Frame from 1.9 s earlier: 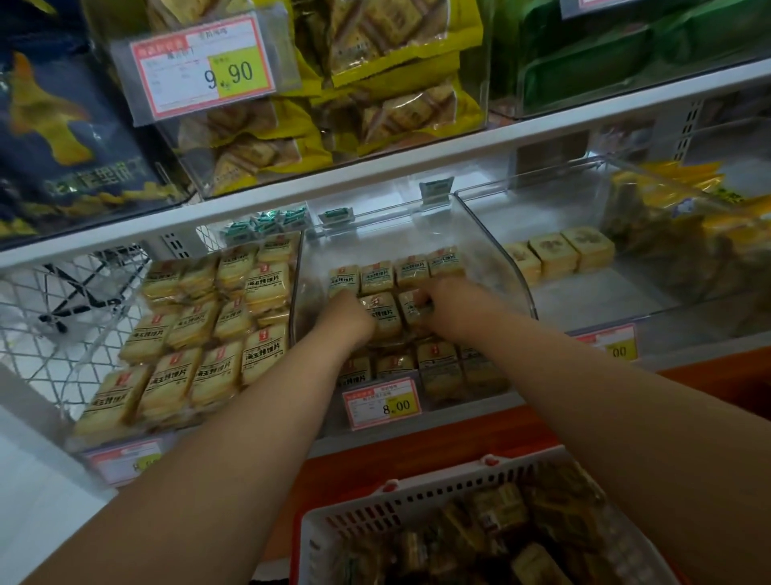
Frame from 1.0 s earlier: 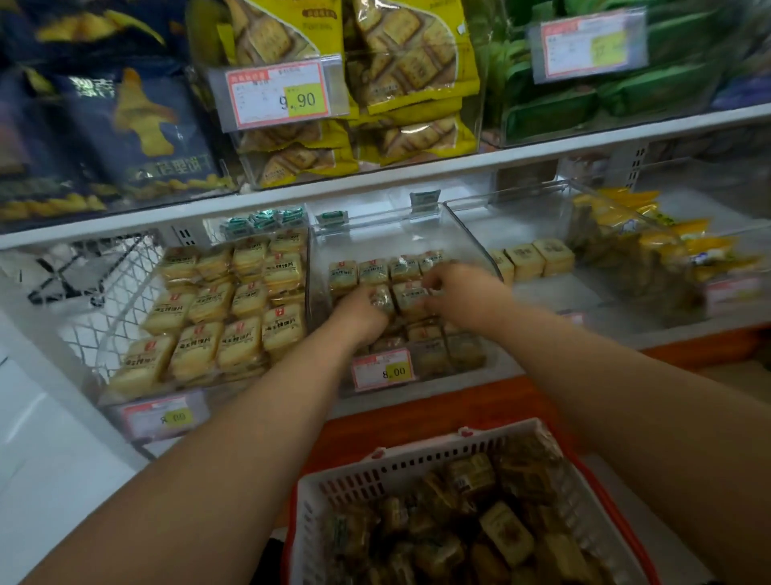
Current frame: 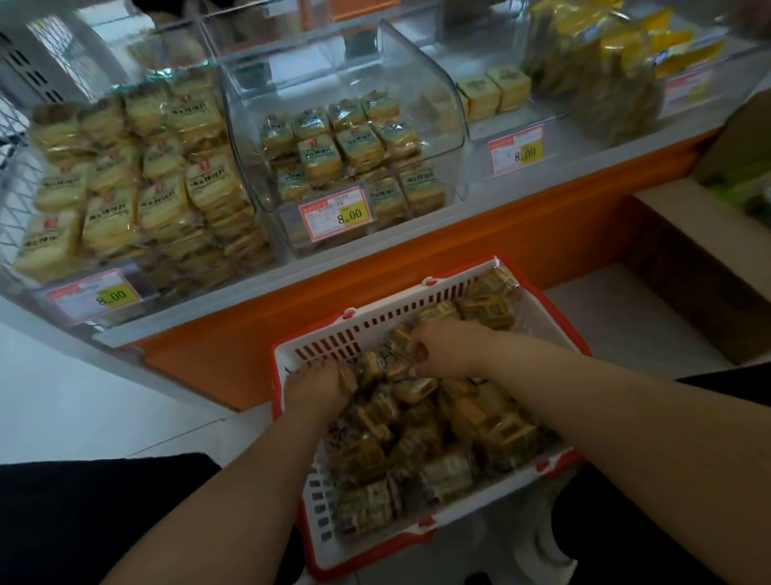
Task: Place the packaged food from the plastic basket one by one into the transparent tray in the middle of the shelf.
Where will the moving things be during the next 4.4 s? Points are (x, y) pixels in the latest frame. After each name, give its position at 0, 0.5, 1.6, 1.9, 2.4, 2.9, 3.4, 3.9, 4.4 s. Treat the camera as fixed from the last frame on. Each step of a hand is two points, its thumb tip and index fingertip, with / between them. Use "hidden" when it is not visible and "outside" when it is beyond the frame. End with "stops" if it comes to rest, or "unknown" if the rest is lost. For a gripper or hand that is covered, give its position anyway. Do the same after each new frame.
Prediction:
wrapped cracker pack, green label: (343, 379) (380, 323) (283, 122) (278, 145) (287, 164) stops
wrapped cracker pack, black lettering: hidden hidden hidden hidden hidden hidden hidden (381, 443) (396, 368)
left hand: (352, 373)/(343, 375) (368, 289)/(375, 315) (259, 166)/(240, 125) (256, 167)/(237, 119) (257, 166)/(239, 118) (253, 164)/(236, 120) (360, 351)/(364, 334) (382, 438)/(382, 422) (356, 369)/(358, 343)
right hand: (409, 367)/(413, 358) (384, 318)/(383, 295) (292, 143)/(284, 100) (281, 161)/(273, 127) (285, 177)/(275, 145) (305, 151)/(295, 128) (396, 363)/(394, 364) (420, 412)/(419, 424) (409, 373)/(405, 366)

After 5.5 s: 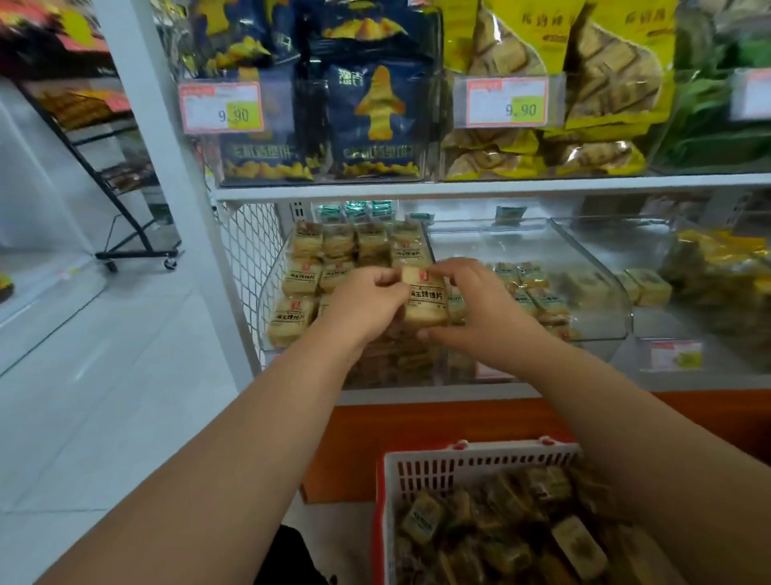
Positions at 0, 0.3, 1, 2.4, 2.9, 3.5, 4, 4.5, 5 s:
wrapped cracker pack, black lettering: (424, 297) (363, 249) (373, 267) stops
wrapped cracker pack, black lettering: hidden hidden hidden (454, 535) (457, 483) (419, 368) (327, 254) (340, 266) (330, 265)
left hand: (405, 284)/(417, 280) (340, 249)/(344, 240) (367, 296)/(361, 261) (449, 505)/(444, 538) (459, 466)/(451, 453) (414, 368)/(414, 362) (319, 277)/(325, 252) (330, 289)/(331, 257) (336, 307)/(337, 273)
right hand: (417, 333)/(427, 267) (358, 271)/(360, 226) (401, 276)/(406, 250) (451, 552)/(455, 530) (489, 492)/(484, 452) (418, 412)/(420, 348) (333, 273)/(333, 240) (342, 281)/(340, 249) (399, 333)/(400, 306)

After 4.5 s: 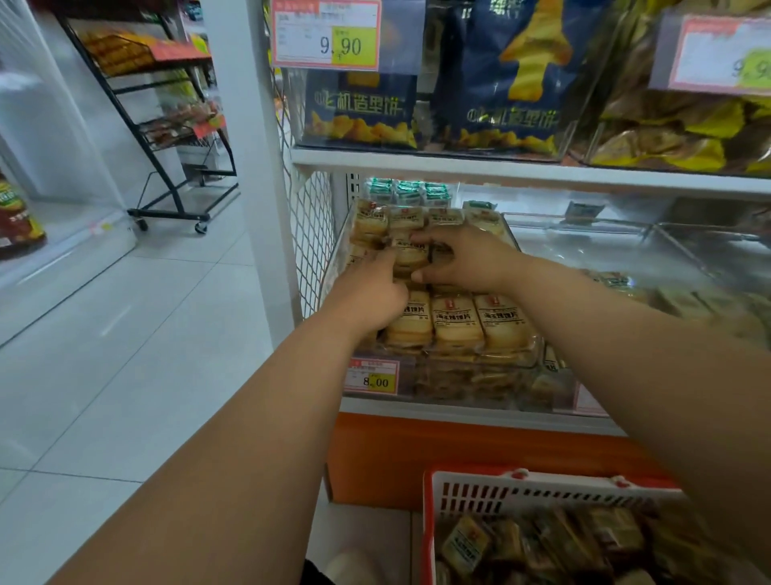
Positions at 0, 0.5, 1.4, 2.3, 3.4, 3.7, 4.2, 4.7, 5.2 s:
wrapped cracker pack, green label: hidden hidden outside (591, 581) (606, 318) (558, 348) (553, 352) (562, 356) (562, 356)
left hand: (398, 282)/(399, 244) (413, 308)/(416, 266) outside (569, 562)/(545, 523) (549, 315)/(560, 285) (556, 320)/(555, 290) (548, 325)/(553, 299) (570, 375)/(577, 346) outside
right hand: (412, 274)/(410, 236) (499, 353)/(499, 318) outside outside/(585, 551) (596, 353)/(595, 296) (559, 360)/(537, 336) (571, 351)/(544, 326) (650, 368)/(653, 356) outside

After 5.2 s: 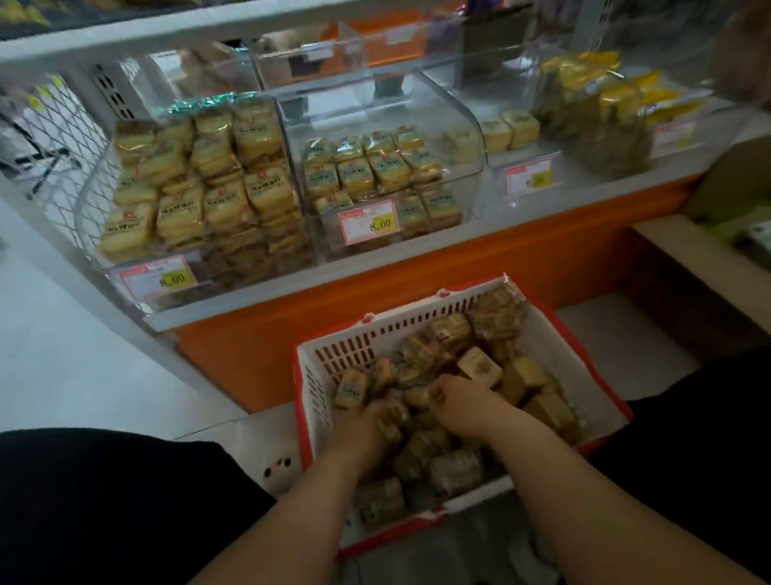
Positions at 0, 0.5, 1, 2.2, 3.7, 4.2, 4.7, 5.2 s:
wrapped cracker pack, green label: hidden (382, 427) (409, 357) (380, 158) (367, 197) stops
wrapped cracker pack, green label: (457, 470) (457, 470) (457, 470) (457, 470) (457, 470) (455, 471) (482, 377) (454, 203)
left hand: (386, 425)/(378, 397) (391, 422)/(376, 408) (388, 344)/(391, 335) (371, 195)/(349, 186) (424, 252)/(435, 233) (449, 480)/(435, 451) (445, 379)/(467, 362) (442, 230)/(425, 185)
right hand: (428, 396)/(424, 395) (429, 408)/(438, 398) (444, 356)/(439, 348) (391, 163)/(400, 156) (448, 268)/(450, 259) (467, 367)/(465, 358) (474, 361)/(485, 366) (460, 213)/(467, 198)

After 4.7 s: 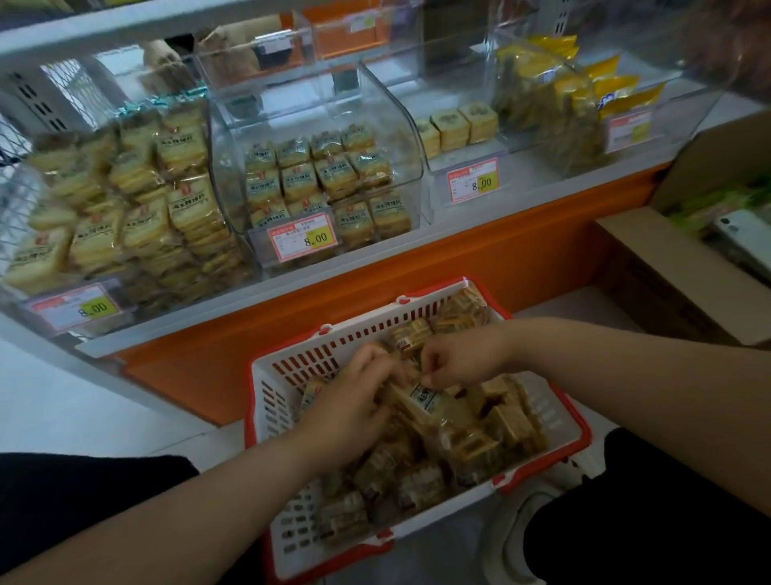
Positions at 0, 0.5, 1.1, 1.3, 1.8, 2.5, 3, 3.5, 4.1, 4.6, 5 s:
wrapped cracker pack, green label: (420, 400) (369, 220) (337, 172) (346, 191) (345, 198) (347, 200) stops
wrapped cracker pack, green label: (313, 393) (313, 393) (313, 393) (313, 393) (313, 393) (313, 393) (324, 390) (334, 388) (339, 368) (363, 202) (370, 134)
left hand: (389, 401)/(406, 384) (363, 253)/(348, 202) (325, 192)/(322, 196) (323, 190)/(313, 198) (333, 188)/(315, 199) (360, 226)/(347, 192) (382, 324)/(382, 296) (334, 396)/(342, 373) (335, 370)/(332, 360) (380, 233)/(360, 170) (388, 153)/(361, 92)
right hand: (418, 381)/(430, 385) (390, 229)/(398, 212) (352, 176)/(363, 159) (360, 196)/(366, 175) (356, 196)/(366, 191) (362, 188)/(361, 193) (413, 294)/(409, 280) (397, 361)/(389, 349) (393, 353)/(384, 344) (363, 210)/(387, 191) (374, 115)/(391, 110)

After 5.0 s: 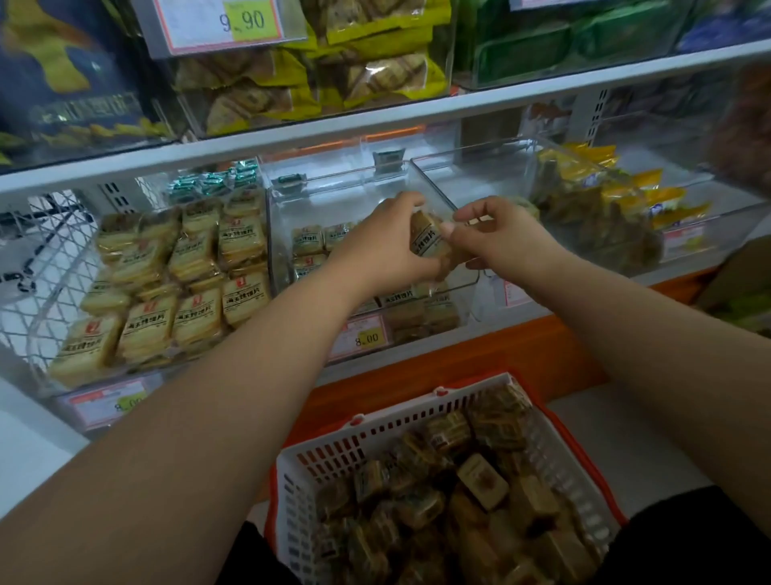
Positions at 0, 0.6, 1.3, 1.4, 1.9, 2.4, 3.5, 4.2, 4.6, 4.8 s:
wrapped cracker pack, green label: (428, 236) (434, 275) (428, 282) (430, 281) (437, 285) stops
wrapped cracker pack, green label: hidden hidden hidden hidden hidden hidden (509, 542) (463, 447) (424, 319) (413, 267)
left hand: (451, 262)/(423, 199) (441, 287)/(443, 267) (400, 273)/(391, 281) (398, 274)/(392, 278) (403, 283)/(404, 277) (432, 462)/(440, 460) (488, 543)/(495, 516) (421, 426)/(425, 399) (452, 363)/(413, 277) (434, 290)/(404, 233)
right hand: (440, 227)/(454, 219) (474, 225)/(490, 221) (436, 289)/(433, 293) (430, 292)/(439, 298) (440, 280)/(431, 281) (484, 438)/(482, 429) (528, 475)/(530, 477) (479, 443)/(473, 448) (438, 314)/(437, 330) (431, 253)/(439, 277)

